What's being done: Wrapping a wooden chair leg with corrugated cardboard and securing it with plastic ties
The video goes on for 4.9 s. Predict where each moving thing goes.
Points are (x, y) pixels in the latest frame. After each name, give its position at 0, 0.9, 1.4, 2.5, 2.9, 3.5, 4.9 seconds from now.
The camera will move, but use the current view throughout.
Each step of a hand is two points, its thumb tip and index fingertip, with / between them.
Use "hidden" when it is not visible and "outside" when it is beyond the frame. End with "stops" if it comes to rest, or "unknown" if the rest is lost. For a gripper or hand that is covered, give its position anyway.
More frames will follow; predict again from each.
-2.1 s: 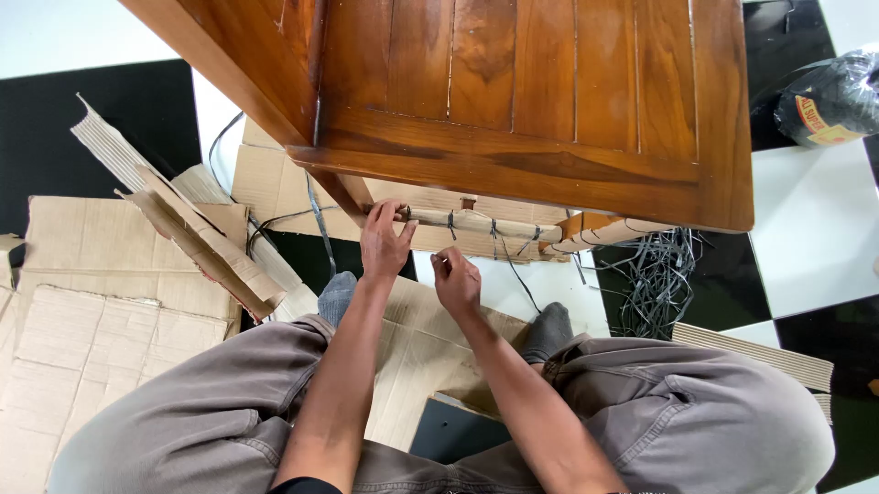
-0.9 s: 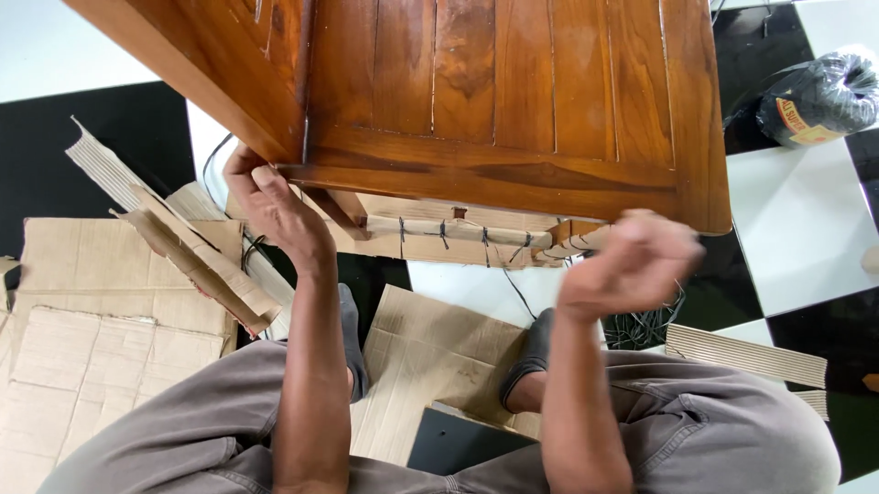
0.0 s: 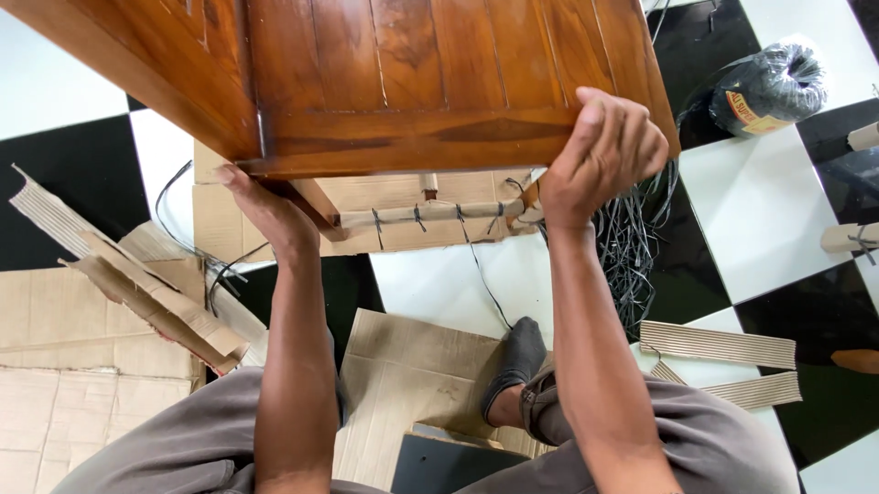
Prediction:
wooden chair: (433, 75) (412, 70) (435, 67) (457, 59) stops
folded brown cardboard sleeve: (162, 305) (162, 305) (162, 305) (162, 305) (162, 305) (162, 305) (124, 253)
corrugated cardboard strip with torn end: (62, 226) (62, 226) (62, 226) (62, 226) (62, 226) (62, 226) (101, 296)
long gray plastic strap: (251, 235) (251, 235) (251, 235) (251, 235) (238, 239) (187, 289) (169, 287)
left hand: (224, 180)/(247, 137) (267, 185)/(291, 158) (301, 210)/(310, 185) (336, 283)/(318, 271) (317, 291)/(298, 263) (272, 320)/(264, 338) (210, 335)/(201, 321)
right hand: (597, 112)/(572, 91) (615, 57)/(599, 49) (625, 37)/(608, 23) (410, 284)/(419, 261) (401, 309)/(404, 290) (386, 307)/(386, 293) (388, 307)/(385, 298)

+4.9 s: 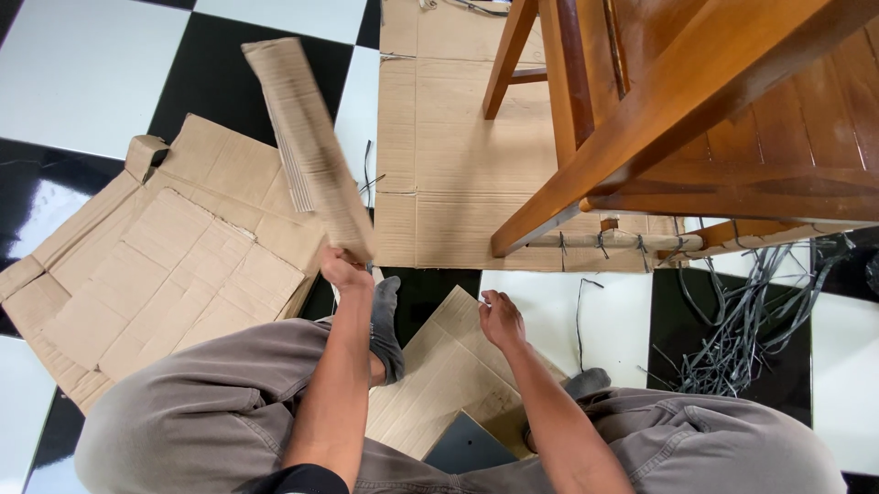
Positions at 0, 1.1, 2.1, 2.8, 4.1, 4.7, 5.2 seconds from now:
folded brown cardboard sleeve: (313, 151) (468, 250) (514, 253) (515, 243) (520, 228) (514, 228) (510, 226)
corrugated cardboard strip with torn end: (293, 176) (281, 139) stops
left hand: (339, 249)/(335, 234) (429, 316)/(443, 300) (493, 230)/(502, 216) (500, 228)/(510, 207) (553, 250)/(550, 198) (539, 254)/(546, 210) (544, 252)/(544, 214)
right hand: (485, 305)/(483, 296) (444, 282)/(461, 248) (488, 267)/(509, 245) (500, 257)/(535, 247) (505, 252)/(528, 235) (503, 253)/(518, 248) (503, 254)/(521, 241)

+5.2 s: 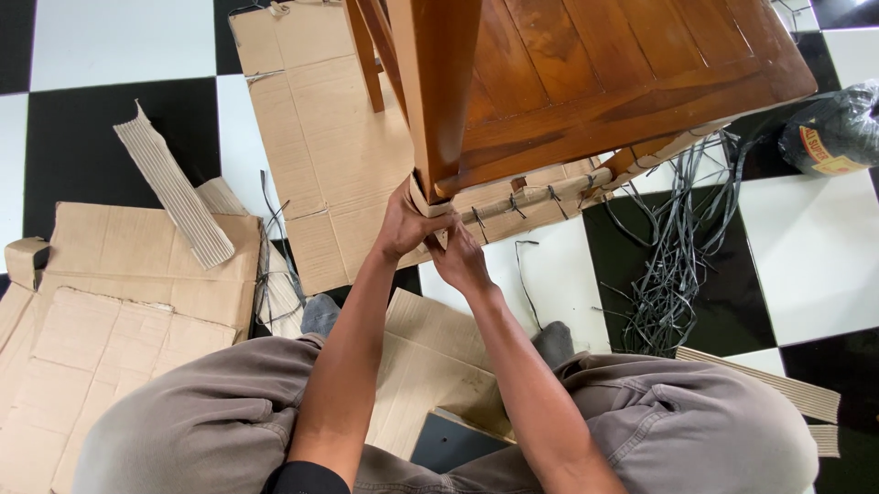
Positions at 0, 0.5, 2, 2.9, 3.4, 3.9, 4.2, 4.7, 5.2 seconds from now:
thin black plastic tie: hidden hidden hidden (574, 280) (510, 263) (506, 212) (475, 195) (469, 203) (428, 179)
left hand: (456, 224)/(443, 186) (471, 225)/(408, 185) (548, 322)/(541, 318) (556, 300)/(553, 297) (493, 257)/(493, 260) (482, 217)/(435, 168) (479, 208)/(448, 170) (471, 208)/(454, 168) (454, 233)/(449, 174)
right hand: (426, 237)/(440, 218) (466, 245)/(492, 224) (644, 329)/(651, 326) (577, 304)/(581, 292) (532, 275)/(528, 277) (510, 213)/(507, 213) (475, 199)/(470, 190) (437, 215)/(462, 201) (432, 218)/(451, 194)

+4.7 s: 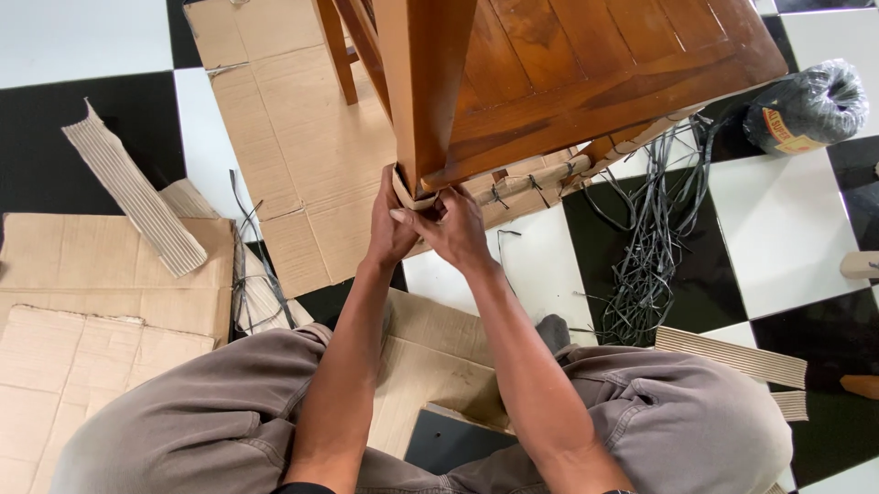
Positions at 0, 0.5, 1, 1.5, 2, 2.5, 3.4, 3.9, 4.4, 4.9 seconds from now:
folded brown cardboard sleeve: (412, 199) (413, 205) (405, 218) (415, 209) stops
thin black plastic tie: (431, 200) (389, 177) (390, 191) (391, 216) (411, 218) (414, 215) (412, 232) (404, 222) stops
left hand: (434, 205)/(415, 165) (419, 231)/(411, 172) (379, 187)/(387, 180) (391, 210)/(390, 208) (403, 218)/(398, 221) (411, 211)/(403, 221) (411, 232)/(410, 231) (411, 237)/(405, 238) (416, 250)/(410, 237) (406, 224)/(395, 207)
right hand: (399, 214)/(425, 198) (395, 218)/(413, 191) (398, 219)/(412, 196) (401, 217)/(420, 201) (417, 222)/(424, 211) (424, 218)/(423, 205) (398, 254)/(399, 266) (403, 224)/(407, 224) (404, 231)/(404, 234) (417, 238)/(420, 239)

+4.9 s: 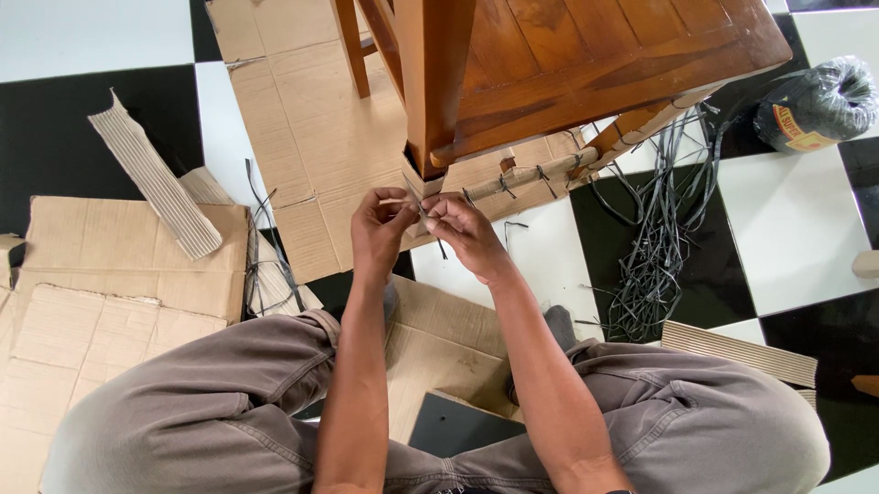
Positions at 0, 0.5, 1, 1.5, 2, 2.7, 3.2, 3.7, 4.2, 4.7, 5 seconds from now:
left hand: (415, 210)/(405, 194) (411, 205)/(401, 182) (422, 216)/(421, 216) (426, 216)/(424, 216) (417, 223)/(420, 226) (390, 187)/(413, 199) (378, 189)/(414, 205) (398, 200)/(422, 201) (407, 202)/(411, 217) (377, 182)/(386, 194) (373, 179)/(384, 189)
right hand: (425, 222)/(428, 225) (428, 231)/(432, 235) (432, 234)/(436, 235) (432, 222)/(437, 209) (434, 220)/(422, 211) (426, 213)/(421, 216) (427, 208)/(426, 216) (428, 211)/(417, 207) (425, 213)/(424, 219) (439, 209)/(432, 202) (434, 209)/(429, 204)

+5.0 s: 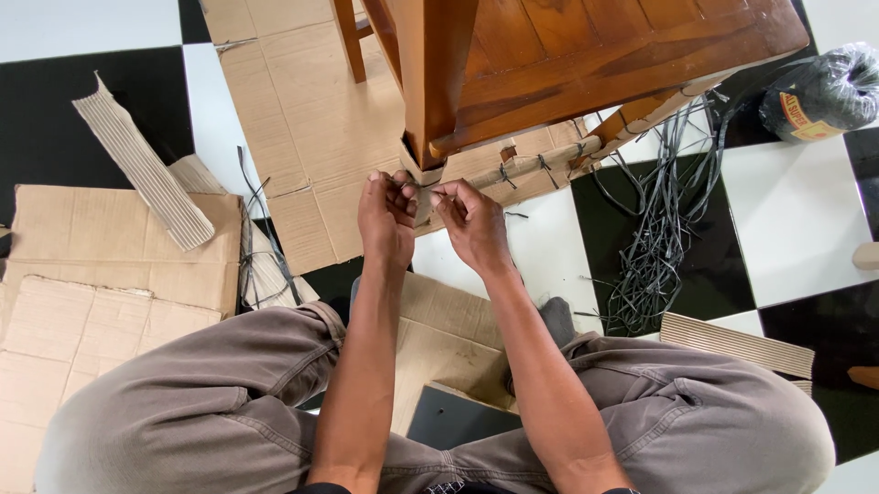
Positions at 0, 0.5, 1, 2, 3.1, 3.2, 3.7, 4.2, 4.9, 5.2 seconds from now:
left hand: (373, 170)/(384, 181) (373, 154)/(377, 170) (389, 189)/(400, 203) (399, 187)/(404, 190) (414, 193)/(416, 196) (414, 193)/(417, 195) (416, 193)/(419, 196) (413, 191)/(419, 195) (413, 196)/(417, 188) (414, 193)/(416, 184)

